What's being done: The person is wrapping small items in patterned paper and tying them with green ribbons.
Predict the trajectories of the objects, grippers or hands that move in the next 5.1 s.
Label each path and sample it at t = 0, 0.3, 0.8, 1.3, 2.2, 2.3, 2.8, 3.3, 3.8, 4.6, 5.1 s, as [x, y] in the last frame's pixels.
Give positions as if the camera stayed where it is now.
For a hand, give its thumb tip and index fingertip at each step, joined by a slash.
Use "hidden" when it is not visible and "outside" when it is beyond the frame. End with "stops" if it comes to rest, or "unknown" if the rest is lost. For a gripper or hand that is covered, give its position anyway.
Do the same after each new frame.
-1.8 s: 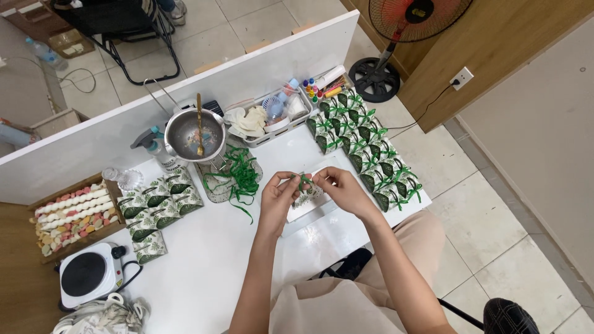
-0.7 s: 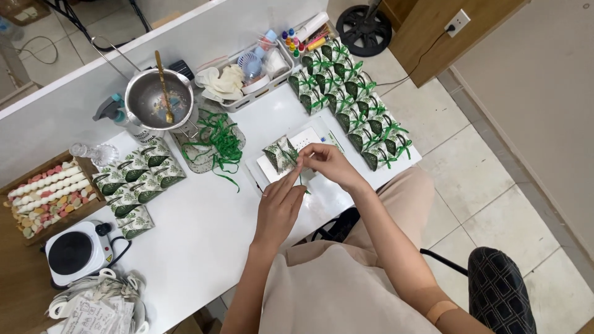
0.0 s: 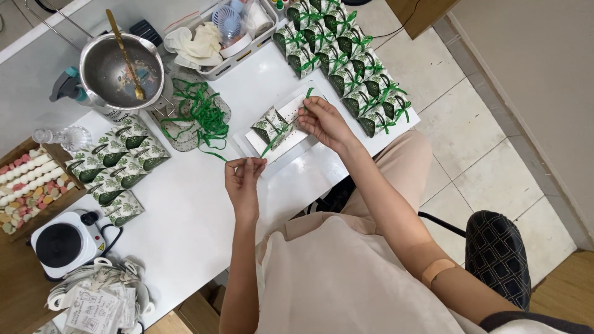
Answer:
leaf-patterned paper gift box: [271, 127] [270, 128] [269, 122] [269, 122] [270, 120] [268, 118] [269, 118] [267, 119] [267, 119] [260, 119] [262, 120]
left hand: [249, 161]/[248, 162] [234, 159]/[236, 160] [278, 150]/[245, 121] [278, 138]/[250, 112] [271, 136]/[270, 135] [269, 132]/[269, 131] [266, 131]/[265, 125] [271, 133]/[272, 131] [276, 135]/[276, 129] [272, 142]/[272, 134] [273, 141]/[274, 134]
right hand: [308, 101]/[305, 104] [304, 102]/[305, 104] [300, 114]/[299, 88] [286, 140]/[287, 117] [288, 138]/[285, 134] [286, 134]/[283, 127] [281, 125]/[276, 119] [281, 133]/[277, 128] [278, 135]/[273, 127] [277, 130]/[271, 124] [276, 129]/[279, 128]

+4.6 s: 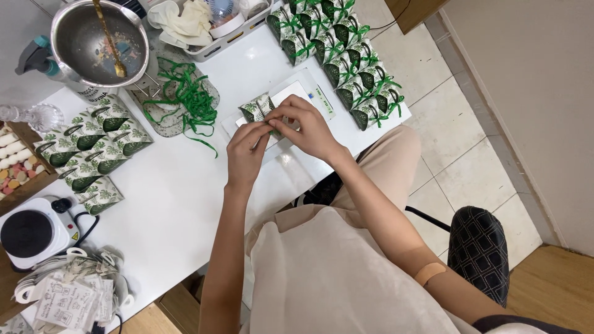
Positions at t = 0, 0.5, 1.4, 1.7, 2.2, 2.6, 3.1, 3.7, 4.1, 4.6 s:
leaf-patterned paper gift box: [257, 109] [259, 110] [266, 120] [267, 118] [268, 122] [266, 121] [271, 119] [263, 129] stops
green ribbon: [270, 126] [271, 127] [273, 124] [271, 126] [273, 125] [274, 126] [269, 127] [258, 125] [251, 124] [251, 123]
left hand: [268, 133]/[269, 126] [270, 132]/[271, 125] [269, 128]/[267, 125] [276, 128]/[271, 128] [270, 127]/[267, 125] [270, 130]/[266, 127] [270, 132]/[261, 121] [253, 128]/[252, 119] [249, 127]/[246, 123] [250, 131]/[246, 129]
right hand: [275, 121]/[269, 114] [274, 120]/[276, 120] [278, 125]/[282, 126] [281, 120]/[283, 123] [279, 124]/[282, 124] [278, 130]/[281, 126] [282, 124]/[273, 108] [268, 131]/[258, 118] [257, 121]/[253, 118] [256, 116]/[257, 114]

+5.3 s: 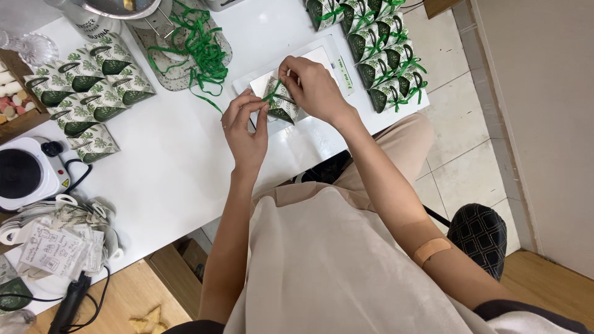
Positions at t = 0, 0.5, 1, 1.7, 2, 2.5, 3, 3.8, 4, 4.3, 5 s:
leaf-patterned paper gift box: [282, 102] [282, 100] [285, 100] [285, 101] [293, 96] stops
green ribbon: [270, 96] [269, 95] [271, 93] [281, 103] [294, 107] stops
left hand: [267, 105]/[265, 104] [266, 107]/[262, 101] [272, 104]/[265, 102] [263, 104]/[261, 94] [291, 117]/[276, 65] [290, 116]/[286, 92] [291, 120]/[282, 108] [277, 102]/[269, 87] [288, 104]/[276, 87] [293, 110]/[276, 107] [286, 116]/[285, 114]
right hand: [284, 79]/[285, 77] [284, 76]/[284, 66] [287, 110]/[288, 95] [298, 99]/[290, 94] [303, 85]/[296, 71] [305, 126]/[311, 111] [307, 116]/[308, 111] [278, 127]/[278, 121] [287, 134]/[290, 125] [293, 130]/[303, 114] [302, 115]/[305, 107]

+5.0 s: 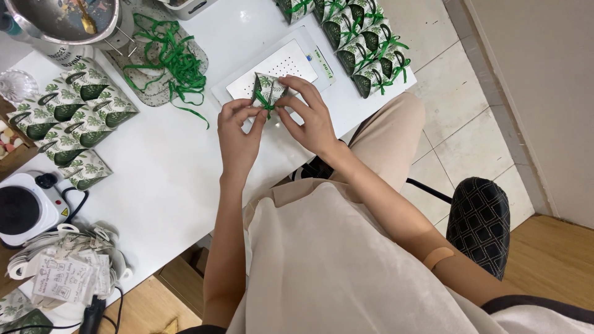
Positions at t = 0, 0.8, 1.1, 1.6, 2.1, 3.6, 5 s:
leaf-patterned paper gift box: [269, 92] [269, 95] [270, 93] [273, 92] [274, 88] [253, 7] outside
green ribbon: [267, 107] [270, 106] [274, 105] [281, 100] [276, 98] [259, 12] outside
left hand: [265, 114]/[264, 112] [272, 124]/[250, 110] [272, 113]/[250, 65] [275, 110]/[269, 77] [267, 119]/[263, 72] [260, 33]/[237, 13] [213, 130]/[210, 131]
right hand: [279, 111]/[280, 103] [291, 98]/[287, 85] [286, 102]/[284, 89] [294, 96]/[291, 88] [308, 94]/[310, 83] [322, 101]/[322, 93] [298, 128]/[297, 121]

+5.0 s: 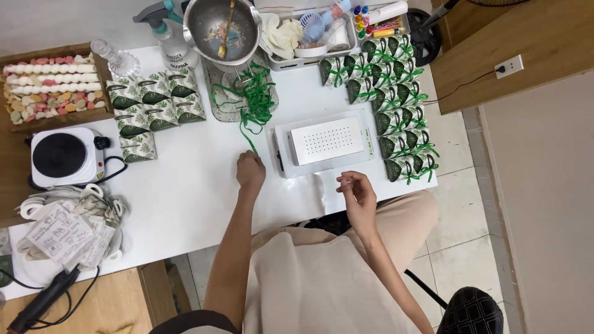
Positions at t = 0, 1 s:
green ribbon: [248, 137] [277, 197]
left hand: [256, 158]/[254, 158] [255, 193]/[254, 196]
right hand: [342, 182]/[343, 176] [279, 201]/[278, 198]

